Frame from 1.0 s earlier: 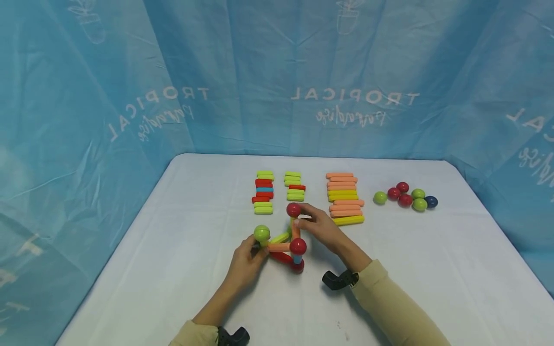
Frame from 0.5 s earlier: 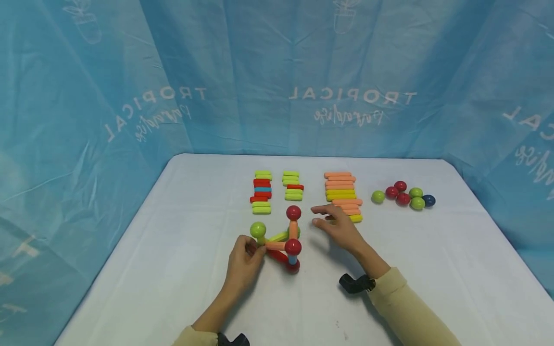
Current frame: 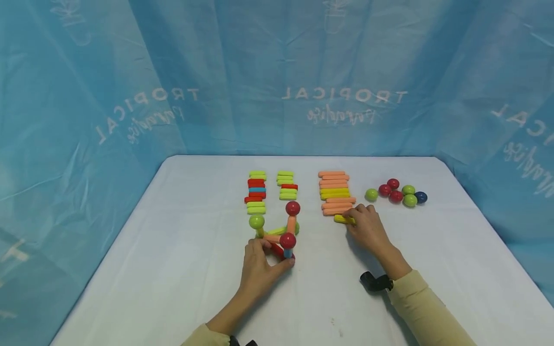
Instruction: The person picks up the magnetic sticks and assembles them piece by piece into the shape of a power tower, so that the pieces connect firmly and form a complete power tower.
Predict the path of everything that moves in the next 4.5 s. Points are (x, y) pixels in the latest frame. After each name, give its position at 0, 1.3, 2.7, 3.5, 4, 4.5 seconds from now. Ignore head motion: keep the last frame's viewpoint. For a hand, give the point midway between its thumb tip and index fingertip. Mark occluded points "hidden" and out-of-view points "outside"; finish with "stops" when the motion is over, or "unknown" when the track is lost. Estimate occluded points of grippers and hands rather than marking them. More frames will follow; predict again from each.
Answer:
magnetic stick and ball tower: (277, 235) (274, 247) (277, 247) (288, 251) stops
long yellow stick: (347, 220) (290, 236) (289, 238) (302, 242) stops
short lime stick: (288, 197) (288, 197) (288, 197) (287, 198) (292, 197) (290, 220)
left hand: (276, 252) (252, 247) (254, 246) (263, 247) (267, 242) (268, 239)
right hand: (340, 220) (283, 233) (291, 236) (283, 200) (288, 201) (285, 223)

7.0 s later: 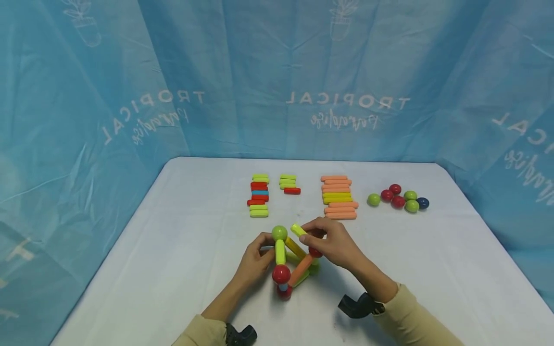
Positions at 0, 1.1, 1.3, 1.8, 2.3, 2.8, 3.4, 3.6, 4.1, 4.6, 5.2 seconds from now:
long yellow stick: (296, 250) (284, 256) hidden hidden hidden hidden hidden hidden hidden hidden hidden
short lime stick: (280, 253) (285, 269) (294, 272) (293, 272) (293, 255) (295, 257) (301, 261) (302, 261) (306, 263) (308, 263) (290, 260)
short lime stick: (300, 233) (281, 247) (284, 251) (284, 251) (274, 244) (274, 249) (280, 254) (282, 254) (287, 251) (287, 252) (280, 241)
short red stick: (292, 191) (291, 191) (291, 191) (293, 198) (298, 206) (294, 229) (291, 241) (293, 240) (305, 242) (306, 242) (300, 242)
left hand: (272, 244) (261, 267) (262, 264) (287, 242) (272, 234) (267, 239) (271, 243) (272, 243) (278, 240) (282, 270) (266, 267)
right hand: (293, 235) (284, 192) (286, 191) (290, 199) (295, 210) (289, 233) (289, 240) (291, 238) (327, 204) (286, 185) (250, 215)

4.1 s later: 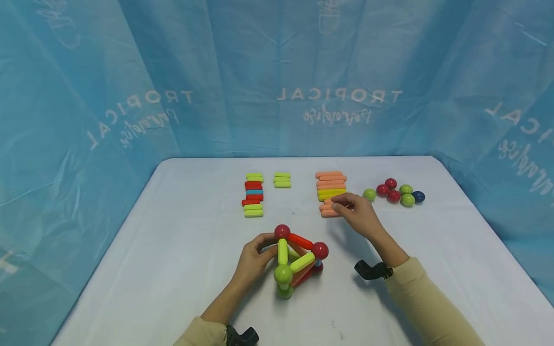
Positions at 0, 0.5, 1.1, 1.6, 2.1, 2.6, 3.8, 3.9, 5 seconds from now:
magnetic stick and ball tower: (297, 261) (298, 261) (286, 258) (285, 257) (288, 255) (288, 256) (270, 264) (269, 264) (257, 266)
short lime stick: (302, 262) (304, 263) (285, 261) (284, 261) (286, 258) (287, 259) (268, 270) (268, 271) (248, 269)
short lime stick: (283, 252) (283, 253) (275, 242) (274, 243) (277, 239) (278, 240) (258, 252) (257, 252) (248, 247)
short red stick: (300, 241) (301, 242) (296, 242) (295, 243) (297, 241) (298, 242) (279, 250) (279, 251) (267, 248)
short lime stick: (254, 213) (254, 213) (252, 213) (263, 212) (288, 204) (288, 212) (267, 220) stops
short lime stick: (253, 208) (253, 208) (253, 208) (253, 208) (253, 208) (253, 208) (265, 197) (276, 200) (269, 265)
left hand: (273, 241) (277, 271) (261, 269) (263, 268) (264, 264) (265, 264) (246, 281) (245, 281) (230, 269)
right hand: (322, 202) (280, 184) (245, 215) (258, 212) (282, 206) (284, 210) (260, 201) (270, 203) (253, 199)

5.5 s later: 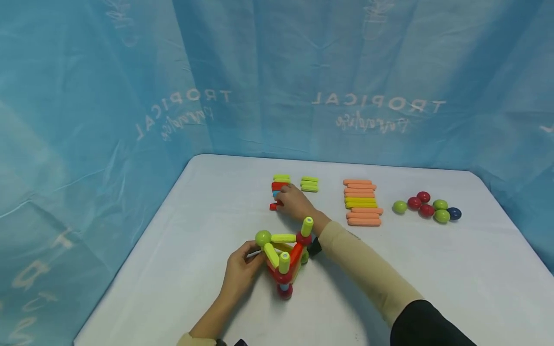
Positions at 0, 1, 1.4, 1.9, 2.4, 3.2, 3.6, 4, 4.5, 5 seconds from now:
magnetic stick and ball tower: (285, 257) (310, 268) (311, 269) (311, 269) (320, 268) (320, 268) (320, 269) (319, 266) (307, 262) (315, 265)
long yellow stick: (290, 260) (308, 261) (308, 261) (309, 261) (318, 260) (317, 259) (317, 261) (316, 259) (307, 254) (315, 258)
short lime stick: (272, 255) (295, 257) (296, 258) (297, 258) (305, 257) (305, 258) (305, 259) (304, 257) (300, 264) (308, 268)
short lime stick: (284, 238) (313, 251) (314, 251) (315, 251) (324, 250) (324, 250) (324, 251) (322, 249) (306, 245) (312, 247)
short red stick: (296, 254) (316, 272) (317, 272) (318, 272) (327, 272) (327, 272) (327, 272) (327, 271) (323, 254) (330, 255)
short lime stick: (307, 227) (339, 249) (340, 250) (341, 251) (350, 251) (350, 251) (348, 252) (346, 249) (328, 231) (333, 231)
short lime stick: (284, 262) (300, 273) (301, 273) (301, 273) (310, 272) (310, 274) (311, 274) (310, 273) (318, 270) (329, 272)
short red stick: (276, 207) (297, 228) (297, 230) (297, 230) (306, 229) (305, 230) (305, 232) (304, 232) (286, 241) (292, 246)
green ball: (399, 207) (399, 207) (399, 207) (399, 207) (400, 206) (345, 199) (315, 218) (306, 218) (286, 226) (292, 231)
left hand: (262, 248) (289, 250) (290, 249) (291, 250) (300, 249) (299, 250) (298, 250) (296, 250) (284, 257) (291, 263)
right hand: (271, 205) (293, 227) (293, 230) (316, 215) (395, 199) (341, 198) (311, 216) (345, 195) (434, 204) (426, 209)

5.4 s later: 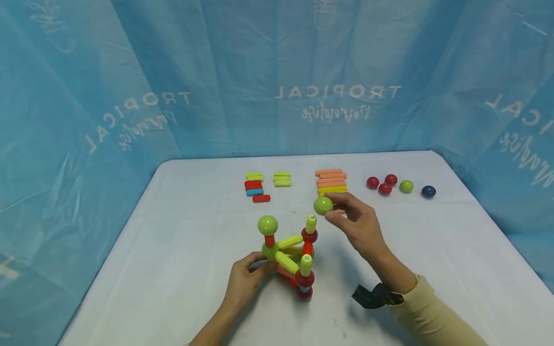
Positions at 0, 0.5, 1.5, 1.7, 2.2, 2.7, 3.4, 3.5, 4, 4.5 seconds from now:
magnetic stick and ball tower: (292, 259) (289, 257) (316, 251) (316, 250) (314, 248) (293, 246) stops
short lime stick: (287, 262) (282, 262) (317, 260) (316, 258) (311, 257) (287, 254) (282, 251) (284, 254) stops
short lime stick: (290, 241) (285, 242) (309, 241) (308, 238) (305, 238) (287, 234) stops
short red stick: (308, 248) (303, 247) (329, 244) (328, 242) (325, 244) hidden hidden hidden hidden hidden
short lime stick: (311, 225) (306, 224) (322, 216) (323, 215) (322, 214) (307, 215) (306, 216) (306, 217) (308, 217) (313, 218)
short lime stick: (306, 265) (302, 264) (342, 251) (341, 250) (337, 256) (309, 257) (301, 258) (304, 259) stops
short red stick: (269, 240) (265, 242) (295, 248) (294, 245) (290, 242) (268, 235) (265, 230) (266, 233) stops
green ball: (267, 225) (263, 226) (295, 233) (294, 229) (290, 226) (266, 220) (263, 215) (264, 218) stops
green ball: (323, 205) (307, 210) (324, 201) (326, 200) (325, 200) (308, 200) stops
red ball: (385, 189) (378, 191) (367, 194) (353, 224) (343, 242) (313, 242) (304, 243) (308, 245) stops
long peach stick: (336, 211) (336, 211) (336, 211) (336, 211) (336, 211) (336, 211) (338, 211) (336, 215) (318, 236) (306, 234)
left hand: (270, 259) (265, 259) (291, 266) (291, 263) (288, 260) (269, 253) (266, 249) (266, 252) stops
right hand: (321, 205) (340, 186) (361, 193) (346, 220) (334, 238) (327, 208) (330, 212) (325, 212) (309, 228) (299, 231)

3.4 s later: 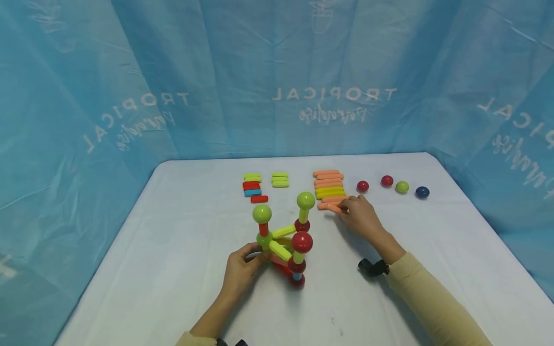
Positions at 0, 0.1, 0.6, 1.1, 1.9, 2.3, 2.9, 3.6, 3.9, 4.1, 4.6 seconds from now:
magnetic stick and ball tower: (287, 245) (288, 246) (290, 247) (290, 247) (297, 235) (312, 242) (313, 244) (312, 244) (312, 244) (311, 244) (299, 242)
short lime stick: (283, 232) (284, 233) (286, 234) (287, 234) (295, 221) (312, 229) (314, 231) (313, 231) (312, 232) (311, 232) (296, 229)
short red stick: hidden hidden hidden hidden (304, 245) (317, 251) (319, 253) (318, 254) (319, 255) (319, 254) hidden
short lime stick: (304, 215) (304, 216) (305, 216) (311, 218) (319, 220) (336, 235) (339, 239) (338, 240) (338, 241) (337, 239) (323, 225)
short lime stick: (299, 258) (301, 259) (305, 258) (305, 259) (286, 247) (295, 253) (296, 254) stops
short red stick: (263, 230) (264, 233) (267, 233) (267, 233) (282, 206) (301, 211) (305, 214) (299, 212) (301, 214) (301, 214) (280, 216)
green ball: (261, 214) (262, 217) (265, 217) (266, 217) (282, 192) (303, 197) (305, 198) (297, 198) (303, 198) (302, 199) (279, 201)
green ball: (306, 201) (305, 201) (307, 201) (305, 203) (320, 206) (339, 220) (342, 224) (342, 224) (342, 225) (341, 225) (324, 209)
red ball: (302, 242) (306, 243) (309, 243) (309, 244) (288, 233) (298, 240) (299, 240) stops
long peach stick: (336, 210) (333, 213) (315, 230) (304, 228) (303, 229) (317, 239) (319, 241) (319, 242) (319, 242) (318, 243) (312, 232)
long peach stick: (325, 207) (325, 207) (325, 207) (325, 207) (335, 203) (334, 203) (326, 209) (316, 215) (318, 217) (319, 218) (301, 213)
left hand: (264, 248) (264, 251) (267, 253) (267, 252) (277, 226) (292, 229) (295, 230) (294, 231) (292, 233) (292, 231) (275, 235)
right hand: (327, 212) (322, 212) (307, 227) (297, 230) (329, 207) (331, 210) (319, 214) (311, 219) (314, 224) (318, 216) (327, 202)

